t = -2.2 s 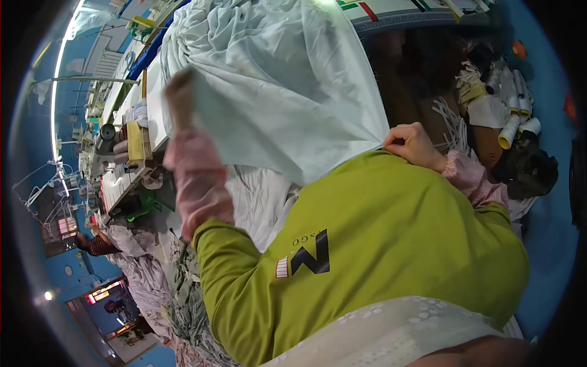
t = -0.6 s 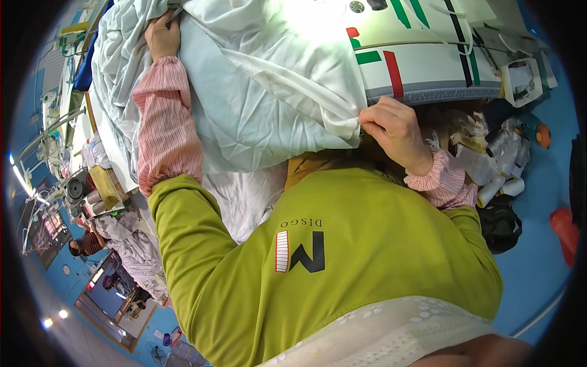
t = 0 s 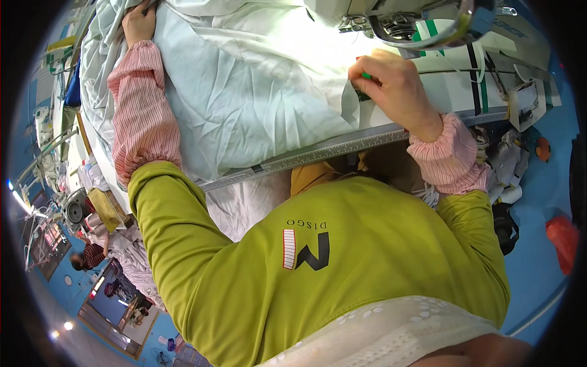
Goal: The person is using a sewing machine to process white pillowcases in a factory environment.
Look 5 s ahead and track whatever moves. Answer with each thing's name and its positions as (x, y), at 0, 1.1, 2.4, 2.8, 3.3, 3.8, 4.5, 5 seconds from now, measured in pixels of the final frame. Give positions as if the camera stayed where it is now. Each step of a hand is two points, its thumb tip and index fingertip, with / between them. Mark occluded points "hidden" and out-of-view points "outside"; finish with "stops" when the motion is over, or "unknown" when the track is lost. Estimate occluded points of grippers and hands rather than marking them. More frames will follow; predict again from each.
white pillowcase fabric: (225, 78) (192, 282) (227, 145) (212, 120) (188, 79) (196, 53) (230, 143) (246, 159)
left hand: (151, 4)/(149, 1) (216, 351)/(212, 351) (296, 98)/(297, 88) (273, 56)/(279, 45) (254, 14)/(256, 3) outside (358, 176)/(365, 171) (358, 155)/(365, 153)
right hand: (355, 82)/(355, 76) (324, 116)/(327, 92) (368, 201)/(369, 196) (369, 174)/(372, 173) (361, 125)/(365, 120) (341, 60)/(343, 52) (355, 63)/(347, 55) (356, 66)/(355, 62)

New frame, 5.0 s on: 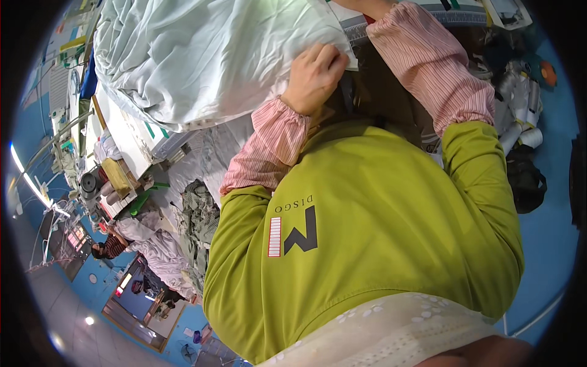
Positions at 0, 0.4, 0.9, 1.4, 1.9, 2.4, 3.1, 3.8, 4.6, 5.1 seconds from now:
white pillowcase fabric: (216, 55) (212, 52) (198, 32) (204, 21) (197, 32) stops
small white label: hidden hidden hidden hidden hidden hidden hidden outside (493, 5) (496, 10)
left hand: (339, 67)/(344, 62) (332, 57)/(342, 47) (253, 45)/(241, 33) (194, 28)/(177, 25) (308, 62)/(312, 31) (335, 81)/(343, 55) (337, 82)/(345, 58) (337, 83)/(348, 60) stops
right hand: outside outside (324, 34)/(312, 23) outside (481, 0)/outside outside outside/(490, 1) (492, 1)/(491, 7) (498, 4)/(493, 3) (499, 6)/(501, 8)

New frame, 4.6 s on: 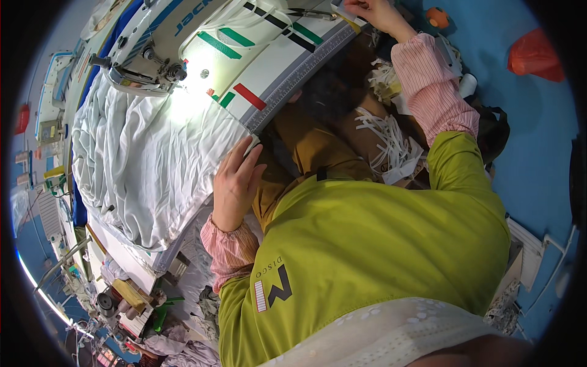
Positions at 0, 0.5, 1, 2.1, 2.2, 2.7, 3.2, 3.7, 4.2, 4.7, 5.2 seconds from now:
white pillowcase fabric: (152, 156) (152, 156) (152, 156) (152, 156) (152, 156) (152, 156) (152, 156) (157, 164) (152, 169) (154, 158) (155, 154)
small white label: (347, 11) (348, 14) (307, 113) (287, 152) (286, 152) (271, 148) (265, 146) (249, 141) hidden hidden hidden
left hand: (260, 168)/(259, 147) (261, 167)/(260, 147) (280, 122)/(298, 107) (274, 145)/(284, 136) (272, 145)/(280, 138) (263, 150)/(264, 140) (249, 152)/(255, 147) (240, 160)/(244, 150) (176, 145)/(176, 141) (193, 109)/(192, 106) (193, 104)/(191, 100)
right hand: (349, 6)/(346, 8) (347, 8)/(351, 8) (317, 106)/(319, 100) (282, 143)/(281, 134) (281, 142)/(279, 131) (273, 137)/(272, 135) (269, 132)/(267, 131) (248, 128)/(251, 133) (259, 125)/(241, 126) (257, 143)/(249, 143) (257, 144)/(248, 143)

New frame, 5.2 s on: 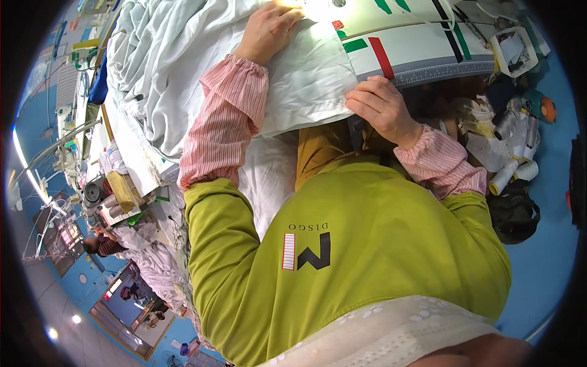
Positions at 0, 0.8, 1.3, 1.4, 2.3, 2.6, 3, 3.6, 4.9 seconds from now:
white pillowcase fabric: (213, 53) (212, 81) (217, 104) (216, 105) (217, 95) (213, 82) (205, 63) (203, 47) (198, 60)
left hand: (301, 23)/(301, 18) (272, 102)/(267, 80) (205, 144)/(198, 133) (196, 146)/(192, 137) (193, 158)/(194, 150) (194, 163)/(194, 153) (181, 148)/(179, 137) (171, 126)/(167, 113) (281, 37)/(287, 32)
right hand: (358, 107)/(352, 102) (353, 77)/(345, 72) (362, 72)/(354, 69) (363, 73)/(354, 72) (361, 81)/(352, 79) (362, 84)/(352, 80) (348, 57)/(340, 52) (358, 36)/(352, 30) (346, 24)/(348, 10)

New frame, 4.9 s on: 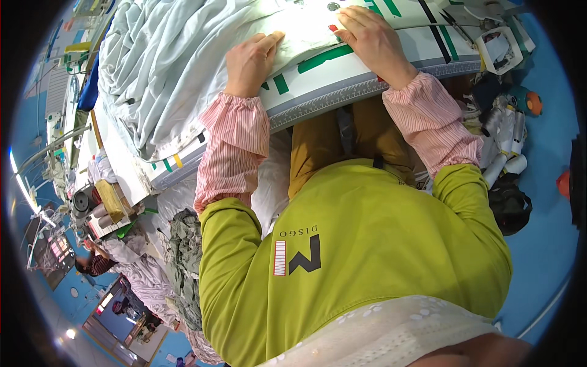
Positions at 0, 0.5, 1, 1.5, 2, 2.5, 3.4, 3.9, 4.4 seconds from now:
white pillowcase fabric: (193, 62) (196, 56) (192, 58) (187, 61) (180, 57) (181, 55) (178, 54) (177, 53) (160, 53)
left hand: (276, 41)/(282, 36) (274, 43)/(281, 34) (275, 42)/(283, 33) (276, 42)/(284, 33) (268, 28)/(276, 18) (269, 32)/(278, 22) (265, 25)/(274, 14) (264, 24)/(271, 14) (271, 26)/(287, 21)
right hand: (340, 28)/(342, 15) (348, 25)/(357, 11) (349, 21)/(358, 6) (323, 32)/(324, 23) (323, 14)/(325, 8) (343, 1)/outside (330, 17)/(324, 13) (329, 15)/(325, 11) (225, 91)/(219, 87)

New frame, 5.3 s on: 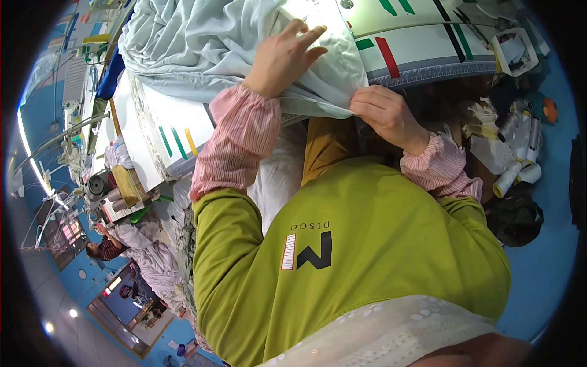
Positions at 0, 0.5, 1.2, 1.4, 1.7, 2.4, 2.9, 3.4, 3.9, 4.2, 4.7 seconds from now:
white pillowcase fabric: (238, 46) (239, 71) (265, 104) (246, 82) (246, 83) (255, 68) (244, 58) (249, 65) (235, 53) (236, 56) (235, 62)
left hand: (324, 53)/(323, 30) (196, 110)/(204, 92) (339, 208)/(340, 180) (342, 66)/(332, 39) (319, 55)/(315, 40) (340, 51)/(342, 33) (331, 40)/(334, 26) (342, 63)/(340, 40) (326, 46)/(328, 31) (329, 47)/(329, 33) (335, 65)/(337, 53)
right hand: (358, 113)/(354, 106) (362, 99)/(360, 95) (360, 164)/(352, 161) (372, 162)/(365, 159) (371, 158)/(364, 154) (375, 161)/(369, 155) (376, 135)/(367, 130) (377, 121)/(363, 117) (362, 84)/(352, 79) (358, 74)/(347, 70) (361, 86)/(352, 81)

